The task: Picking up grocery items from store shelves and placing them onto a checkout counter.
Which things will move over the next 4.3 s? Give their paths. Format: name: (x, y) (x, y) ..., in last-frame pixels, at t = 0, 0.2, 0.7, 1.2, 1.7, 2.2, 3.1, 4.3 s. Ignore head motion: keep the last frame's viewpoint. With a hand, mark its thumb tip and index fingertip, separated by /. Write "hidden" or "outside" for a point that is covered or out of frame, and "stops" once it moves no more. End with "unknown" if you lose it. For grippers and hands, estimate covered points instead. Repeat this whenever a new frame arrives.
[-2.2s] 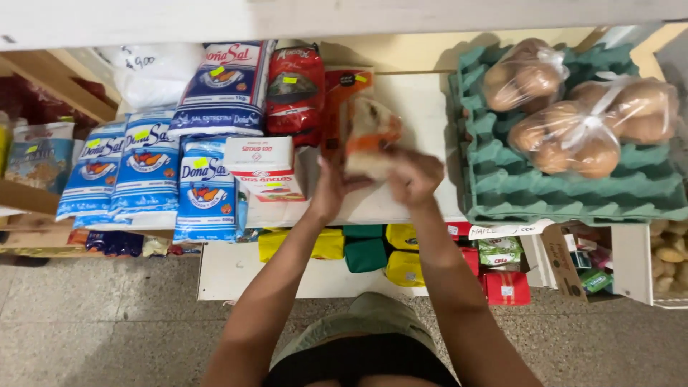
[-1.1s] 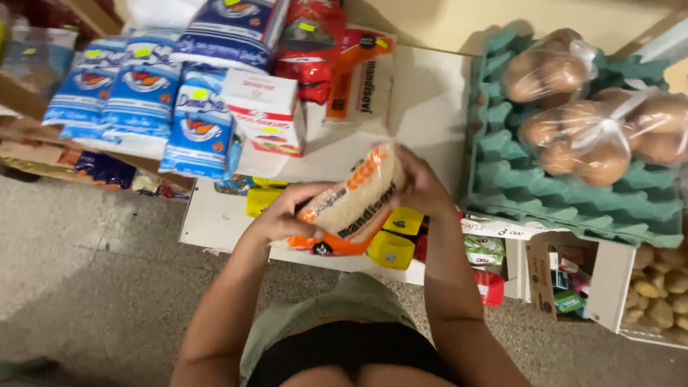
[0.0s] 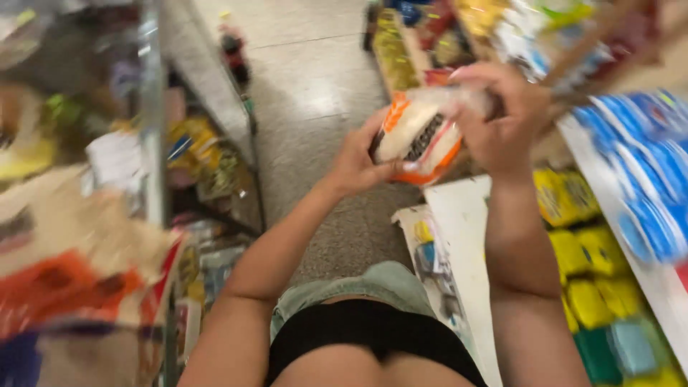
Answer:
small orange and clear Mandisovi bag: (421, 134) (277, 87) (71, 85) (69, 147) (51, 143) (53, 141) hidden hidden
left hand: (412, 168)/(404, 111) (308, 121)/(278, 82) (102, 89)/(56, 106) (124, 142)/(68, 157) (132, 129)/(79, 103) (160, 130)/(122, 94) (490, 228)/(509, 219) outside
right hand: (446, 100)/(460, 78) (327, 48)/outside (143, 111)/(97, 59) (98, 133)/(78, 116) (98, 131)/(70, 120) (152, 122)/(109, 100) (491, 217)/(501, 202) outside

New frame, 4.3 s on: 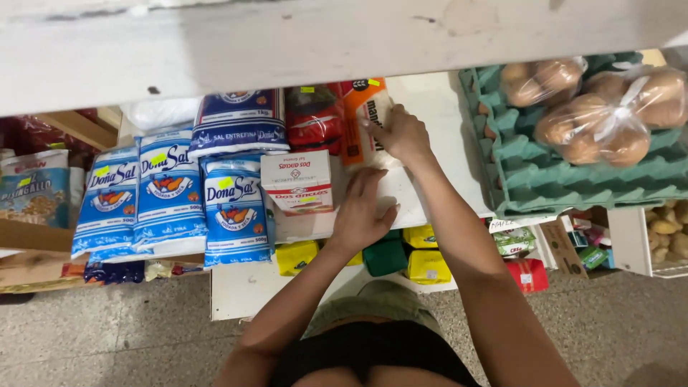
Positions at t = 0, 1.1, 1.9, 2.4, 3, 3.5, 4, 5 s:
small orange and clear Mandisovi bag with yellow price tag: (367, 120) (414, 118) (357, 287) outside hidden outside outside outside
left hand: (396, 205)/(384, 168) (398, 207)/(373, 173) (340, 335)/(296, 279) outside unknown
right hand: (362, 123)/(390, 120) (443, 124)/(448, 122) (387, 227)/(336, 233) outside outside outside outside outside

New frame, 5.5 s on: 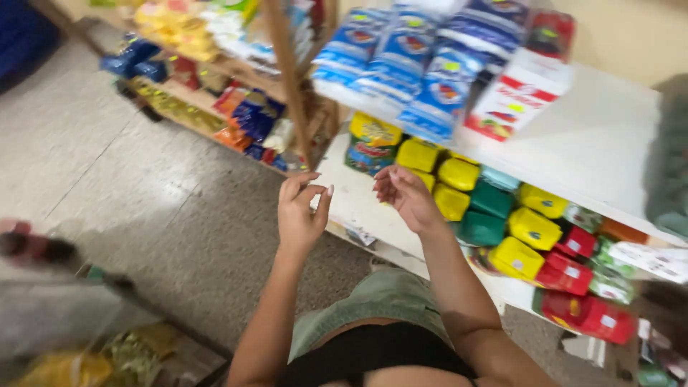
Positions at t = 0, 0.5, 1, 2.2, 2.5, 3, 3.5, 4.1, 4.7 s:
red Mocovi rice bag: (549, 35) (567, 28) (544, 43) outside outside (581, 87) (292, 153) outside outside
left hand: (332, 188)/(326, 193) (515, 74)/(511, 72) (602, 87)/(596, 88) (612, 126)/(611, 127) (611, 132)/(611, 127) (564, 154)/(546, 97) (335, 196)/(290, 168) outside outside
right hand: (393, 174)/(380, 174) (561, 51)/(583, 31) (548, 33)/(545, 50) outside outside (585, 116)/(583, 95) (358, 198)/(332, 129) outside outside

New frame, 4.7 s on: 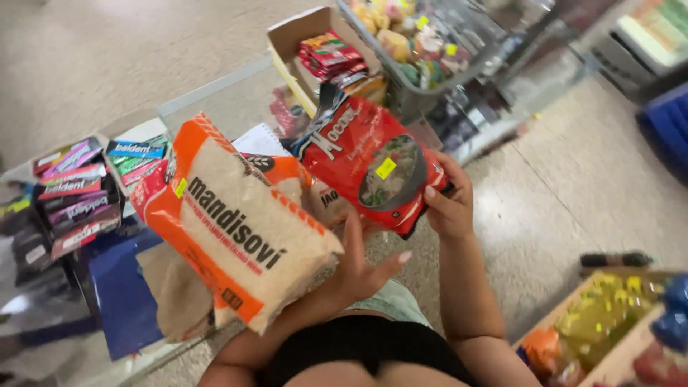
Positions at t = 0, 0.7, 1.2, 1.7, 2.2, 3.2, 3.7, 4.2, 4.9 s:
red Mocovi rice bag: (369, 161) (366, 154) (367, 152) (388, 163) stops
left hand: (409, 256)/(361, 194) (390, 202)/(363, 184) (397, 203)/(362, 183) (441, 295)/(430, 278) outside outside outside outside outside
right hand: (422, 190)/(427, 156) (396, 155)/(393, 137) (412, 171)/(416, 146) (437, 265)/(426, 260) outside outside outside unknown

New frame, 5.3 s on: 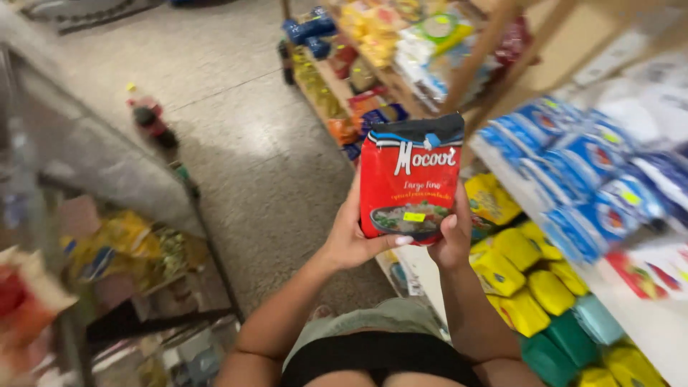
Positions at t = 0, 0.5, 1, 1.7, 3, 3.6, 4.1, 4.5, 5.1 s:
red Mocovi rice bag: (411, 181) (246, 186) (199, 190) outside outside outside outside outside outside
left hand: (407, 237)/(369, 161) (273, 238)/(199, 171) (230, 243)/(149, 177) (45, 224)/outside outside outside outside outside outside
right hand: (456, 216)/(446, 165) (296, 221)/(291, 175) (248, 211)/(238, 170) (78, 215)/(34, 181) outside outside outside outside outside

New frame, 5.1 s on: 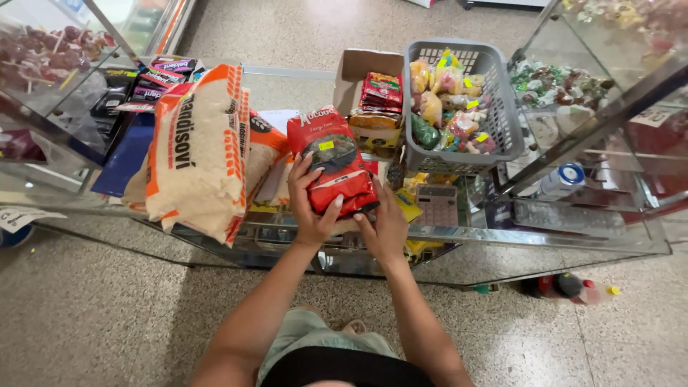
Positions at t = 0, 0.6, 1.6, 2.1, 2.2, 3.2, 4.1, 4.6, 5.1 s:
red Mocovi rice bag: (331, 160) (333, 160) (345, 164) (340, 177) (340, 177) hidden hidden hidden hidden
left hand: (342, 196)/(321, 172) (345, 195)/(324, 170) (358, 230)/(358, 212) outside outside unknown
right hand: (353, 211)/(376, 175) (355, 209)/(377, 174) (378, 223)/(399, 205) outside/(372, 386) outside unknown

